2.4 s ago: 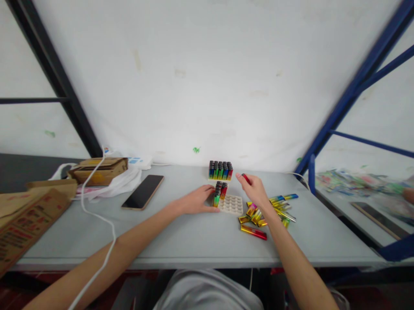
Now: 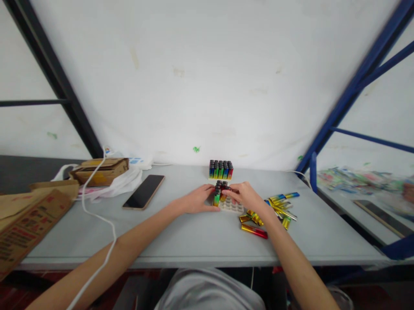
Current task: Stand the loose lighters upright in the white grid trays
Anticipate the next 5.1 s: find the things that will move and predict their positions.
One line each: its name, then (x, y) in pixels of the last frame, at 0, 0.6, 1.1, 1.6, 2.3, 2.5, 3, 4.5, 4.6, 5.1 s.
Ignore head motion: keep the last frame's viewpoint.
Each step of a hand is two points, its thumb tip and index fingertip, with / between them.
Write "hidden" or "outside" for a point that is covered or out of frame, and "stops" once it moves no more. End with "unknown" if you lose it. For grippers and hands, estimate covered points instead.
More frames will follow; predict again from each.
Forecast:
blue and gold lighter: (291, 195) (291, 195) (291, 195) (291, 195) (281, 180) (275, 170) (243, 182) (235, 182) (232, 191) (223, 197)
right hand: (223, 191)/(230, 200) (223, 192)/(227, 191) (233, 190)/(235, 194) (294, 187)/(297, 192) unknown

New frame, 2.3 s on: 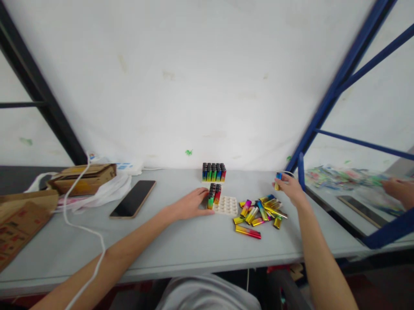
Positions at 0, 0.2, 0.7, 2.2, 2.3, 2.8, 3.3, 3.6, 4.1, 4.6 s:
blue and gold lighter: (272, 181) (266, 173) (237, 185) (229, 185) (226, 194) (218, 200) stops
light blue and gold lighter: (267, 199) (267, 199) (267, 199) (267, 199) (267, 199) (267, 199) (267, 199) (267, 199) (261, 179) (257, 174)

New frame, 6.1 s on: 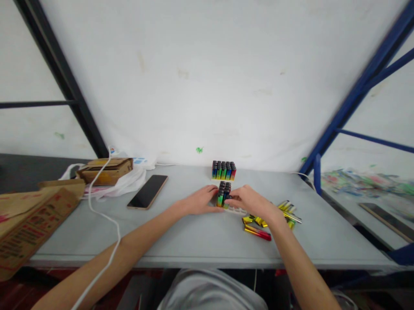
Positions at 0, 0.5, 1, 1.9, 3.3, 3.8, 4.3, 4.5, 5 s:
magenta and gold lighter: (255, 208) (255, 208) (255, 208) (250, 170) (238, 186) (234, 190) stops
silver and gold lighter: hidden hidden hidden (255, 198) hidden hidden (254, 198) (253, 195) (250, 180)
right hand: (225, 202)/(231, 208) (254, 194)/(255, 195) (253, 199)/(257, 196) (243, 170)/(246, 176) (235, 182)/(240, 192) (234, 195)/(235, 195) (262, 205)/(258, 198) (260, 201)/(259, 200) (250, 173)/(250, 177)

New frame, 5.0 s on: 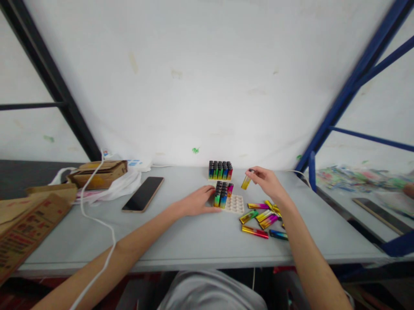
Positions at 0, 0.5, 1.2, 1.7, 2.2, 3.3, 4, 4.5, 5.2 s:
silver and gold lighter: (247, 179) (244, 176) (242, 179) (235, 192) (230, 194) (230, 194) (230, 194) (230, 194) hidden
magenta and gold lighter: (257, 206) (257, 206) (257, 206) (257, 206) (257, 206) (250, 182) (244, 176) (245, 180) (235, 195)
right hand: (247, 173)/(247, 176) (236, 171)/(239, 181) (234, 176)/(241, 186) (231, 184)/(239, 194) (231, 193)/(234, 200) (250, 183)/(251, 182) (240, 168)/(239, 173) (237, 177)/(243, 187) (231, 191)/(239, 200)

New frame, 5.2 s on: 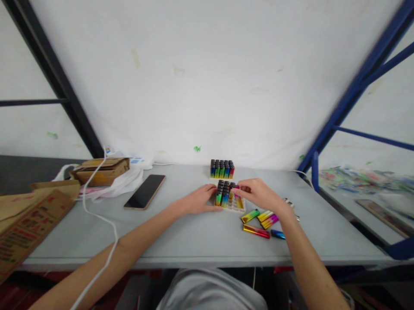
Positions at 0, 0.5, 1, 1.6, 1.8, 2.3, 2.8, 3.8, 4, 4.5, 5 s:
green and gold lighter: (250, 216) (250, 216) (250, 216) (246, 205) (244, 191) (245, 183) (246, 180) (232, 197) stops
right hand: (233, 190)/(241, 199) (233, 196)/(237, 203) (241, 200)/(242, 203) (251, 207)/(252, 205) (249, 192)/(250, 193) (243, 176)/(240, 182) (237, 177)/(245, 188) (232, 196)/(240, 204) (232, 199)/(239, 207) (270, 194)/(269, 193) (268, 201)/(272, 200)

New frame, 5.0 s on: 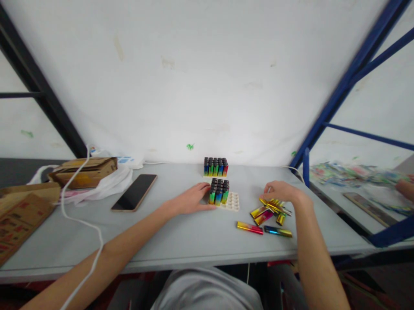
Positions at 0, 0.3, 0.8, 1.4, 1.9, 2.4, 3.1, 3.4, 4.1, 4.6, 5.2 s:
silver and gold lighter: (267, 203) (260, 193) (249, 175) (233, 175) (242, 171) (245, 174) (231, 183) (221, 192) (217, 195) stops
white grid tray: (224, 201) (225, 201) (225, 200) (224, 201) (224, 201) (224, 199) (219, 194) (218, 194) stops
left hand: (217, 209)/(215, 191) (216, 209)/(214, 192) (216, 209)/(214, 191) (216, 209)/(215, 191) (216, 209)/(215, 190) (217, 208)/(213, 191) (211, 203)/(208, 188) stops
right hand: (261, 198)/(265, 197) (259, 196)/(256, 193) (252, 169)/(257, 171) (230, 176)/(226, 168) (236, 170)/(236, 170) (243, 166)/(246, 181) (226, 181)/(228, 183) (222, 189)/(226, 195) (222, 195)/(229, 199) (275, 200)/(273, 197) (279, 194)/(279, 193)

